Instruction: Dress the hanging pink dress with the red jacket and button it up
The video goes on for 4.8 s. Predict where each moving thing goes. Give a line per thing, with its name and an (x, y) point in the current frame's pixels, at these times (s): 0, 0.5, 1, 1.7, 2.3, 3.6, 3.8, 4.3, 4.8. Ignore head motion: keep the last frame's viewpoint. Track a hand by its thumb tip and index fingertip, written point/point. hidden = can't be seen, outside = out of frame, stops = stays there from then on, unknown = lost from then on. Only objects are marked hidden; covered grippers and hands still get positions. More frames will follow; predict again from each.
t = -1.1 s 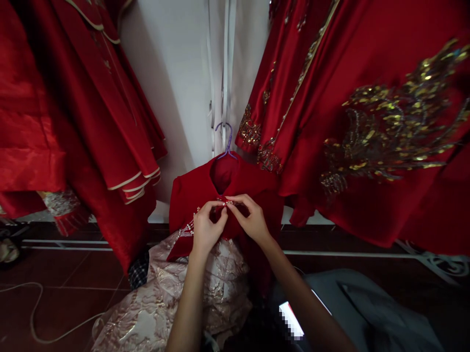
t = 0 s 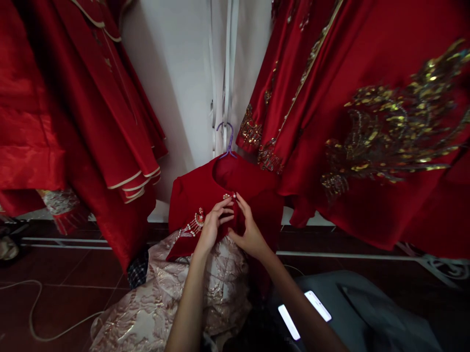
left hand: (222, 209)/(232, 201) (240, 226)/(243, 209) (208, 218)/(204, 212) (206, 218)/(205, 215) (206, 220)/(204, 213) (203, 218)/(203, 215) (199, 220)/(201, 216) (199, 234)/(198, 217) (203, 226)/(200, 209)
right hand: (230, 227)/(237, 197) (260, 214)/(257, 206) (272, 219)/(266, 214) (222, 224)/(222, 221) (214, 214)/(212, 211) (213, 216)/(210, 216) (219, 219)/(217, 216) (232, 238)/(230, 241) (226, 242)/(227, 237)

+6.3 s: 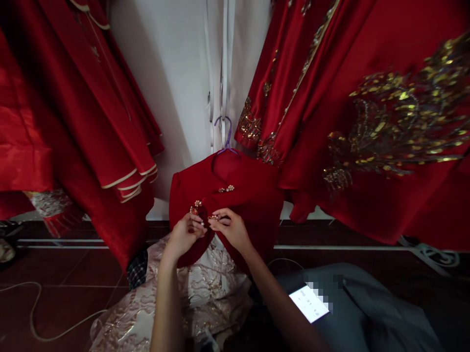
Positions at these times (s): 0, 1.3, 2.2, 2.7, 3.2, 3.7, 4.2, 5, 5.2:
left hand: (206, 232)/(201, 223) (206, 229)/(207, 226) (209, 235)/(208, 232) (213, 232)/(208, 232) (214, 232)/(207, 230) (213, 231)/(209, 232) (213, 229)/(210, 228) (208, 209)/(210, 215) (221, 199)/(222, 202)
right hand: (211, 222)/(214, 216) (212, 227)/(210, 221) (221, 234)/(220, 228) (215, 232)/(218, 230) (215, 232)/(218, 229) (215, 230)/(218, 229) (217, 231)/(219, 230) (224, 251)/(225, 249) (231, 254)/(231, 252)

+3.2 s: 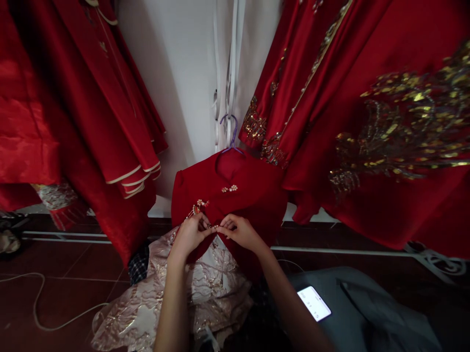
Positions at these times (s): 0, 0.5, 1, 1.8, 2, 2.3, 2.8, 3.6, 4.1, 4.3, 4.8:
red jacket with flower clasps: (229, 201) (229, 201) (226, 201) (229, 202) (231, 201) (234, 198) (235, 199) (232, 171) (183, 232) (182, 227) (182, 227)
pink brocade dress: (200, 282) (200, 282) (200, 282) (200, 282) (200, 282) (200, 282) (200, 282) (200, 282) (213, 257) (215, 255) (215, 253)
left hand: (217, 230)/(210, 228) (216, 229)/(211, 230) (215, 227)/(212, 226) (211, 207)/(212, 214) (225, 198)/(226, 201) (233, 192)/(232, 190) (234, 190)/(237, 192) (177, 176)/(181, 169) (188, 209)/(186, 208) (186, 179)/(189, 179) (184, 180)/(184, 190)
right hand: (218, 230)/(221, 228) (218, 229)/(221, 228) (219, 230)/(222, 228) (226, 250)/(227, 247) (233, 253)/(233, 250) (245, 249)/(242, 246) (247, 201)/(244, 198) (251, 174)/(262, 174) (271, 182)/(276, 184) (280, 172)/(278, 172) (298, 174)/(292, 172)

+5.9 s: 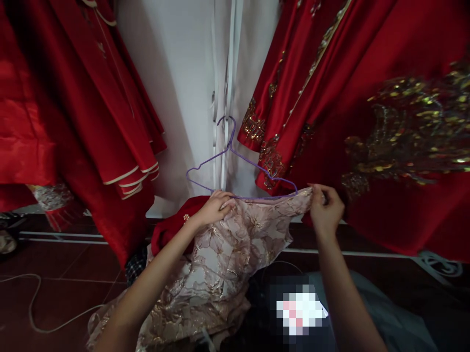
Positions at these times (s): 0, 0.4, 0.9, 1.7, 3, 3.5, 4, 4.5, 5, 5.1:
red jacket with flower clasps: (176, 225) (176, 225) (176, 225) (176, 225) (184, 211) (189, 208) (183, 212) (203, 192) (215, 178) (215, 177)
pink brocade dress: (213, 264) (215, 264) (215, 260) (213, 260) (217, 264) (204, 295) stops
left hand: (234, 205)/(238, 206) (235, 208)/(240, 205) (199, 190)/(201, 194) (178, 183)/(180, 183) (206, 165)/(207, 169) (207, 173)/(202, 179) (207, 176)/(199, 182) (211, 175)/(206, 183) (209, 176)/(208, 182) (207, 176)/(206, 182)
right hand: (319, 188)/(312, 186) (303, 173)/(297, 170) (274, 166)/(272, 168) (273, 166)/(271, 168) (268, 176)/(266, 179) (235, 177)/(240, 183) (226, 181)/(222, 184) (244, 166)/(239, 157) (302, 168)/(294, 162) (302, 177)/(298, 169)

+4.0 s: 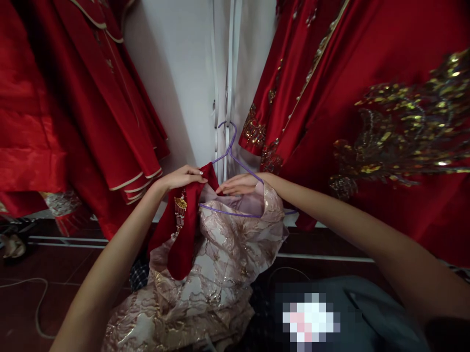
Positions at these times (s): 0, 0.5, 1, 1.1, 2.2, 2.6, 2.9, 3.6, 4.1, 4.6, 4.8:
red jacket with flower clasps: (182, 216) (203, 197) (216, 183) (216, 182) (228, 196) (225, 203) (227, 204) stops
left hand: (207, 181)/(200, 186) (212, 180)/(207, 188) (210, 180)/(209, 187) (208, 180)/(207, 187) (209, 182)/(211, 181) (235, 218)/(231, 219) (230, 215)/(228, 211) (233, 213)/(233, 212) (235, 214)/(236, 215) (209, 244)/(213, 227) (201, 238)/(203, 234)
right hand: (226, 185)/(223, 189) (244, 170)/(239, 162) (302, 172)/(294, 166) (302, 181)/(298, 174) (240, 203)/(242, 198) (240, 211)/(241, 205) (240, 215)/(239, 205) (238, 209)/(235, 202) (235, 211)/(234, 200) (258, 235)/(265, 229) (267, 236)/(274, 226)

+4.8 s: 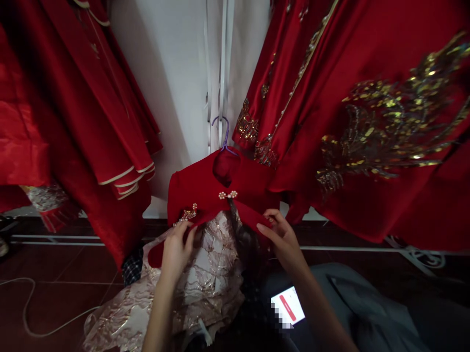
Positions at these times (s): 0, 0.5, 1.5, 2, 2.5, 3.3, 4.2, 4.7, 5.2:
red jacket with flower clasps: (223, 198) (223, 207) stops
left hand: (195, 231)/(197, 228) (226, 246)/(229, 237) (196, 213)/(196, 207) (197, 210)/(196, 206) (198, 228)/(195, 222) (204, 236)/(202, 231) (204, 238)/(202, 233) (206, 240)/(204, 236) (194, 238)/(194, 236)
right hand: (259, 227)/(265, 218) (229, 227)/(233, 217) (208, 210)/(207, 207) (205, 208)/(201, 204) (216, 216)/(214, 210) (218, 235)/(222, 234) (210, 235)/(210, 234) (212, 234)/(211, 234) (221, 231)/(217, 231)

